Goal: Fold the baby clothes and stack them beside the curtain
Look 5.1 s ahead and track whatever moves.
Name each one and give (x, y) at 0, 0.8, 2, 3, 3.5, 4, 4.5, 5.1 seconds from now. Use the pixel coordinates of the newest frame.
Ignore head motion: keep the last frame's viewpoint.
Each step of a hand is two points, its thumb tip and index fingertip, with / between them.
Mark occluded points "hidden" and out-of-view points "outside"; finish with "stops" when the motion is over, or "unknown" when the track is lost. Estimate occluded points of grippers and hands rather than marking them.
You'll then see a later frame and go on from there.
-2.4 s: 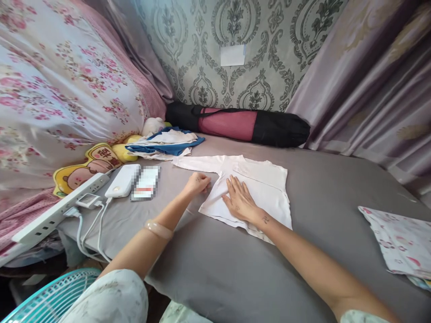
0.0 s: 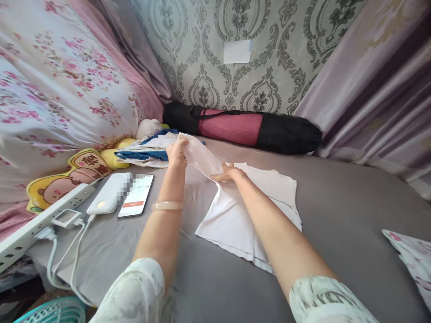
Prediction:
white long-sleeved baby shirt: (248, 206) (254, 214) stops
right hand: (211, 178)/(223, 163) (270, 167)/(252, 172) unknown

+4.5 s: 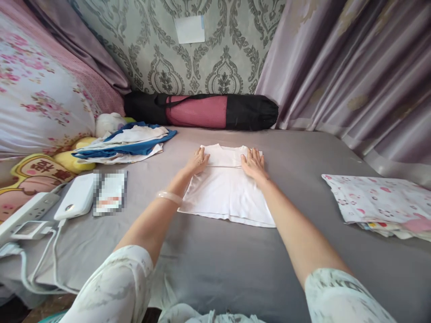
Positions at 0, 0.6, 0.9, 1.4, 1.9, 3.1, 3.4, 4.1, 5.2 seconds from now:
left hand: (207, 156)/(204, 151) (197, 169)/(192, 169) (201, 171)/(200, 166) (213, 187)/(211, 173) (204, 196)/(203, 185) (224, 154)/(220, 148) (224, 154)/(219, 147) (223, 207)/(225, 194) (215, 213)/(216, 211)
right hand: (242, 157)/(248, 151) (235, 187)/(235, 174) (239, 209)/(232, 195) (239, 201)/(236, 185) (253, 236)/(241, 215) (229, 156)/(229, 150) (236, 154)/(241, 148) (239, 198)/(234, 186) (259, 213)/(249, 215)

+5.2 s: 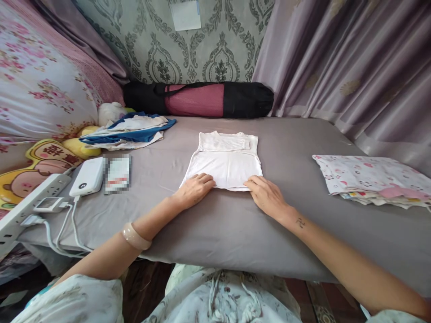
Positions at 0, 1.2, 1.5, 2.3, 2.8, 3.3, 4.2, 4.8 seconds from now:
white long-sleeved baby shirt: (226, 163) (227, 165) (228, 159) (229, 154) stops
left hand: (214, 188)/(215, 188) (185, 173)/(185, 174) (194, 148)/(193, 151) (199, 137)/(198, 139) (200, 138)/(197, 140) (202, 133)/(196, 137) (224, 150)/(220, 142) (211, 148)/(205, 142)
right hand: (254, 188)/(245, 190) (272, 179)/(262, 179) (263, 153)/(263, 156) (259, 143)/(260, 144) (260, 144)/(262, 146) (261, 141)/(263, 144) (228, 151)/(228, 143) (244, 150)/(251, 144)

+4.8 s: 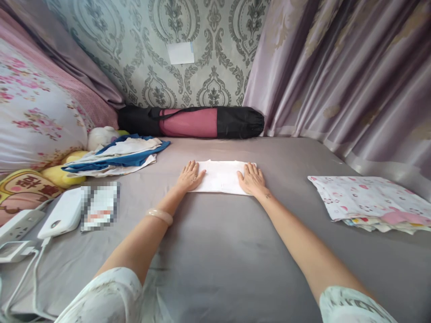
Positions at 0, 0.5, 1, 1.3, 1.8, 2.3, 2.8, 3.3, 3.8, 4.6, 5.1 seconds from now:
left hand: (205, 171)/(199, 165) (207, 169)/(201, 161) (208, 171)/(203, 165) (219, 172)/(215, 163) (219, 175)/(216, 167) (202, 174)/(199, 168) (187, 170)/(191, 164) (185, 172)/(189, 165) (183, 172)/(187, 165) (176, 169)/(180, 162) (200, 174)/(202, 168)
right hand: (238, 173)/(245, 165) (238, 171)/(244, 162) (237, 173)/(242, 165) (231, 171)/(233, 162) (229, 173)/(231, 165) (211, 174)/(215, 165) (204, 170)/(208, 161) (201, 171)/(206, 164) (196, 170)/(201, 163) (187, 169)/(189, 162) (205, 173)/(205, 165)

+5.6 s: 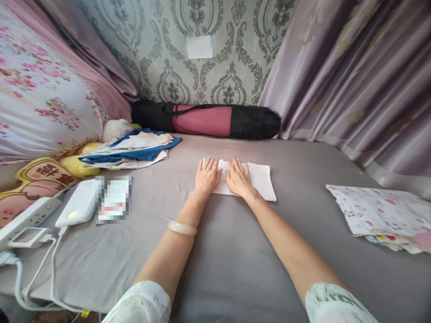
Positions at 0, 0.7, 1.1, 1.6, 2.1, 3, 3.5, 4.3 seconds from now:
left hand: (219, 171)/(217, 162) (220, 170)/(216, 160) (221, 176)/(215, 167) (220, 175)/(214, 167) (212, 166)/(205, 157) (212, 163)/(212, 163) unknown
right hand: (227, 172)/(228, 162) (236, 171)/(239, 162) (237, 173)/(242, 166) (249, 171)/(257, 167) (259, 167)/(267, 162) (260, 169)/(260, 171) (258, 169)/(260, 168) (263, 163)/(261, 163)

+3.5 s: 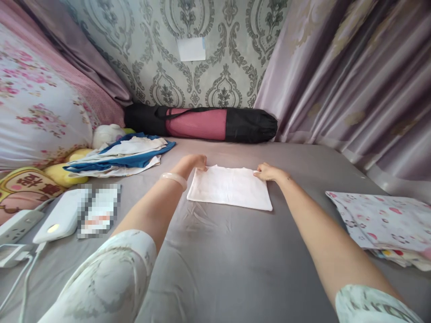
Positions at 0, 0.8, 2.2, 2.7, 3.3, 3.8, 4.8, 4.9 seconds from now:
right hand: (254, 174)/(256, 173) (259, 169)/(257, 168) (272, 202)/(259, 197) (242, 179)/(236, 172) (233, 177)/(235, 169) (246, 177)/(250, 170) stops

